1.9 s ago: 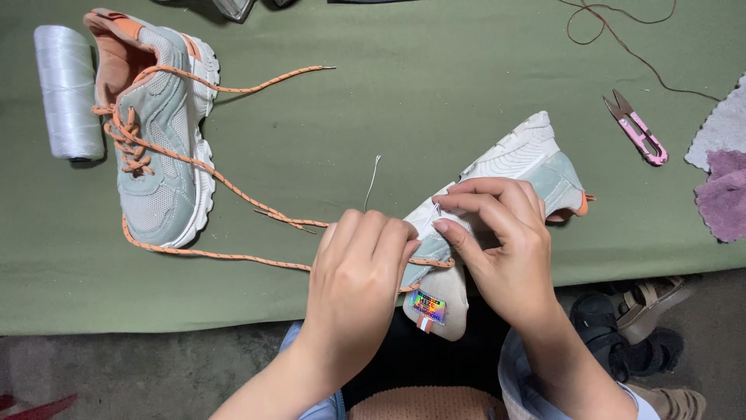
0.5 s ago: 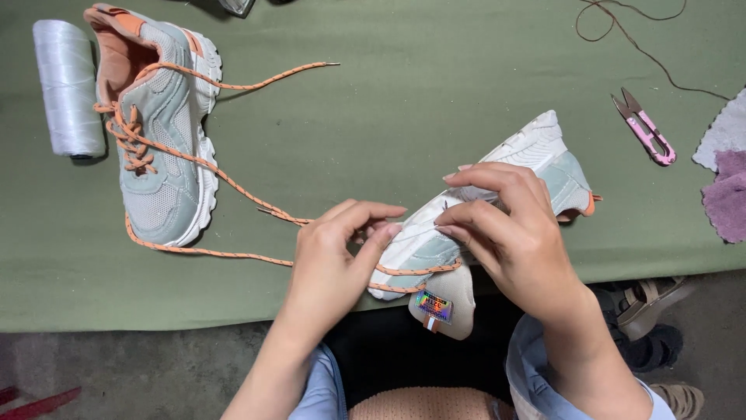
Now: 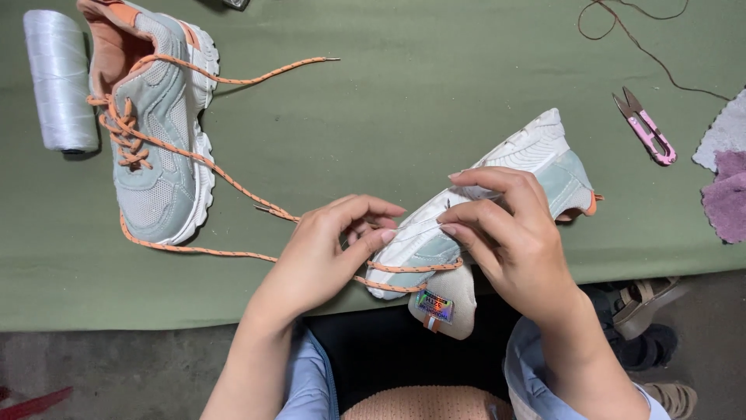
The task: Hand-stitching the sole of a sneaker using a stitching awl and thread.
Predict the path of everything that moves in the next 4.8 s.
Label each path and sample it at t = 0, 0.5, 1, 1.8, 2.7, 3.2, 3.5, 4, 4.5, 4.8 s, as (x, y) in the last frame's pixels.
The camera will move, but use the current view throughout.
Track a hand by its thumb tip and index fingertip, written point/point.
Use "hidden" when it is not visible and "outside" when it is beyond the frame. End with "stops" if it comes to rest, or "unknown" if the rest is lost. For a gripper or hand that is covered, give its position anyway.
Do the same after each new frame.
grey and mint sneaker, partly unlaced: (513, 175) (501, 188) (488, 213) (488, 213) (488, 213) (488, 213) (497, 188) (484, 154) (498, 158) (507, 165)
length of white thread: (417, 230) (413, 218) (451, 240) (430, 252) (412, 267) (424, 247) (416, 245) (382, 217) hidden hidden
left hand: (385, 233)/(403, 217) (388, 222)/(388, 228) (365, 236)/(372, 231) (372, 216)/(381, 205) (408, 274)/(406, 263) (417, 281)/(412, 264) (406, 274)/(409, 260) (371, 238)/(382, 227) (420, 248)/(397, 188) (448, 262)/(413, 193)
right hand: (452, 219)/(447, 217) (451, 232)/(445, 234) (454, 301)/(449, 303) (396, 364)/(378, 368) (363, 375)/(342, 379) (449, 305)/(452, 298) (435, 263)/(445, 198) (410, 227)/(397, 192) (416, 231)/(405, 203) (418, 233)/(411, 211)

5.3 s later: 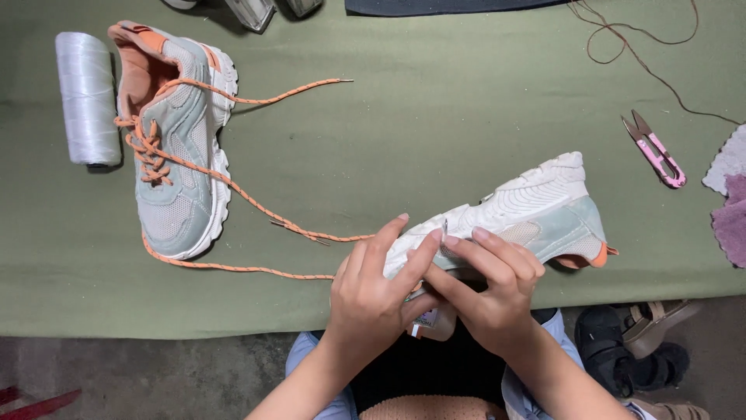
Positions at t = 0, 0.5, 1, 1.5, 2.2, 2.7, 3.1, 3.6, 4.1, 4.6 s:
grey and mint sneaker, partly unlaced: (495, 222) (501, 246) (485, 223) (432, 145) (433, 150) (437, 142) (434, 135) (447, 144) (444, 142) (441, 138)
wooden-handled stitching awl: (445, 225) (445, 225) (477, 282) (373, 145) (377, 156) (386, 155) (377, 150) (391, 156) hidden hidden
left hand: (445, 287)/(438, 234) (433, 286)/(436, 243) (427, 243)/(407, 215) (375, 179)/(354, 153) (368, 165)/(356, 151) (372, 171)/(357, 156) (358, 156)/(348, 148) (359, 150)/(349, 141) (358, 146)/(349, 141) (380, 163)/(364, 142)
right hand: (430, 263)/(419, 259) (444, 291)/(425, 294) (485, 289)/(478, 283) (397, 234)/(410, 198) (392, 245)/(404, 208) (421, 210)/(401, 215) (411, 205)/(390, 202) (396, 240)/(413, 207) (385, 254)/(411, 212) (423, 219)/(408, 215)

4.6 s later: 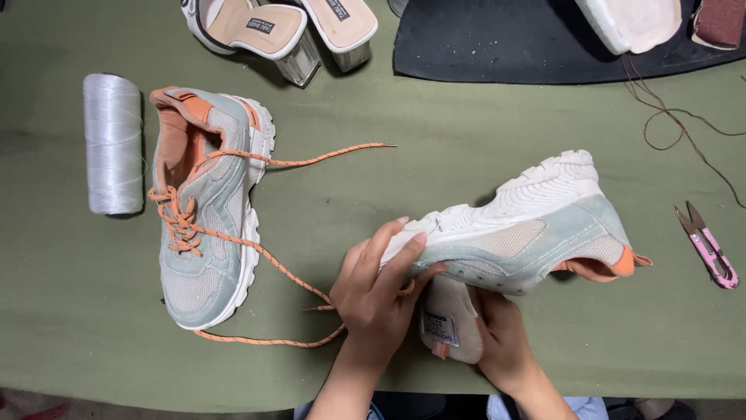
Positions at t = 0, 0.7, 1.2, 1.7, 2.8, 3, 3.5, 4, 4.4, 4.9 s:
grey and mint sneaker, partly unlaced: (501, 237) (507, 239) (505, 240) (514, 241) (515, 249) (514, 252) (518, 245) (536, 258) (534, 255) (527, 253)
left hand: (437, 263)/(420, 239) (446, 264)/(416, 249) (419, 248)/(400, 242) (437, 259)/(412, 240) (438, 273)/(432, 267) (441, 281)/(436, 277) (433, 268)/(422, 276) (424, 268)/(421, 274) (418, 271)/(415, 275) (424, 323)/(435, 301)
right hand: (463, 301)/(444, 289) (435, 307)/(429, 325) (416, 324)/(447, 282) (457, 294)/(439, 277) (434, 339)/(437, 288) (451, 347)/(457, 300) (441, 339)/(463, 293) (564, 353)/(597, 346) (427, 315)/(440, 265) (439, 300)/(429, 276)

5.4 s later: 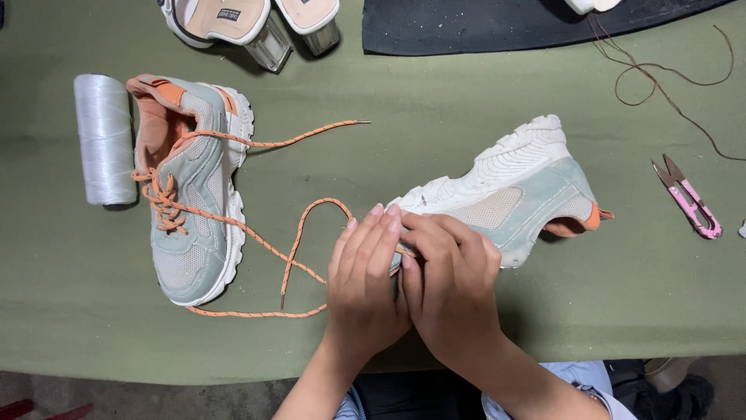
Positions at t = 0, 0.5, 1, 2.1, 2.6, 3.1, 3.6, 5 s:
grey and mint sneaker, partly unlaced: (484, 204) (482, 204) (482, 212) (488, 218) (490, 226) (493, 218) (494, 218) (506, 201)
left hand: (401, 256)/(397, 228) (441, 258)/(409, 209) (429, 241)/(404, 206) (413, 230)/(404, 209) (420, 234)/(409, 212) (417, 232)/(401, 208) (422, 228)/(406, 204) (445, 239)/(420, 207)
right hand: (414, 256)/(406, 234) (511, 286)/(527, 281) (456, 268)/(447, 248) (446, 282)/(435, 278) (454, 285)/(448, 298) (454, 281)/(447, 276) (451, 275)/(453, 280) (453, 207)/(442, 200)

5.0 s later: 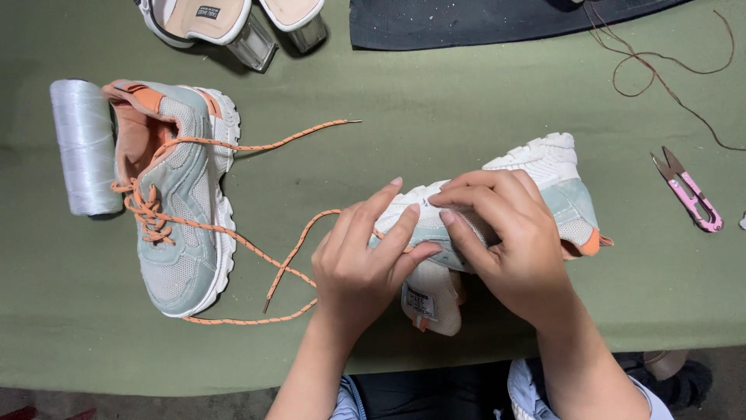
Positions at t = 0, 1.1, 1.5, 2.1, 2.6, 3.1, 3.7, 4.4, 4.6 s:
grey and mint sneaker, partly unlaced: (501, 204) (505, 206) (509, 206) (493, 206) (491, 195) (485, 176) (478, 166) (443, 146) (434, 147)
left hand: (440, 246)/(413, 212) (443, 244)/(401, 221) (442, 244)/(396, 220) (441, 240)/(385, 224) (426, 229)/(381, 222) (403, 217)/(374, 219) (398, 190)/(365, 196) (375, 156)/(351, 164) (362, 176)/(338, 147)
right hand: (447, 211)/(436, 203) (462, 217)/(431, 209) (445, 227)/(417, 212) (477, 307)/(492, 302) (437, 259)/(420, 242) (428, 279)/(434, 287) (432, 253)/(443, 268) (416, 232)/(440, 250) (413, 233)/(436, 248)

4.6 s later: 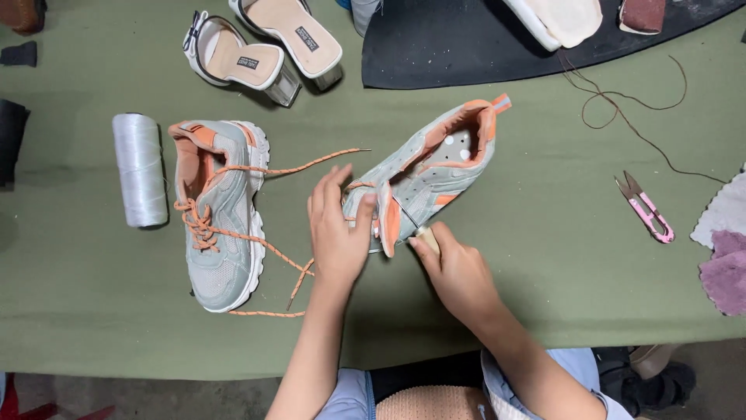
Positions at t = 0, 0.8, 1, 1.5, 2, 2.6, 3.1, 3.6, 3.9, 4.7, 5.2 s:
grey and mint sneaker, partly unlaced: (425, 177) (419, 182) (423, 186) (487, 201) (452, 201) (442, 197) (442, 197) (443, 193) (444, 196) (438, 222) (439, 216)
wooden-handled stitching awl: (425, 237) (428, 238) (438, 240) (460, 284) (525, 256) (631, 211) (581, 214) stops
length of white thread: hidden hidden hidden hidden hidden (498, 224) (517, 170) stops
left hand: (370, 195)/(351, 170) (358, 183)/(366, 186) (367, 191)/(377, 194) (428, 243)/(405, 199) (376, 225)/(381, 228) (362, 226)/(362, 233) (424, 254)/(420, 219) (402, 259)/(405, 248) (405, 224)/(390, 216) (436, 276)/(422, 252) (377, 223)/(378, 213)
right hand: (412, 240)/(431, 253) (419, 244)/(428, 247) (436, 247)/(435, 255) (468, 269)/(465, 249) (466, 279)/(453, 274) (614, 216)/(618, 229) (498, 223)/(495, 207) (450, 230)/(455, 214) (447, 232)/(454, 220) (445, 268)/(451, 265) (418, 264)/(424, 281)

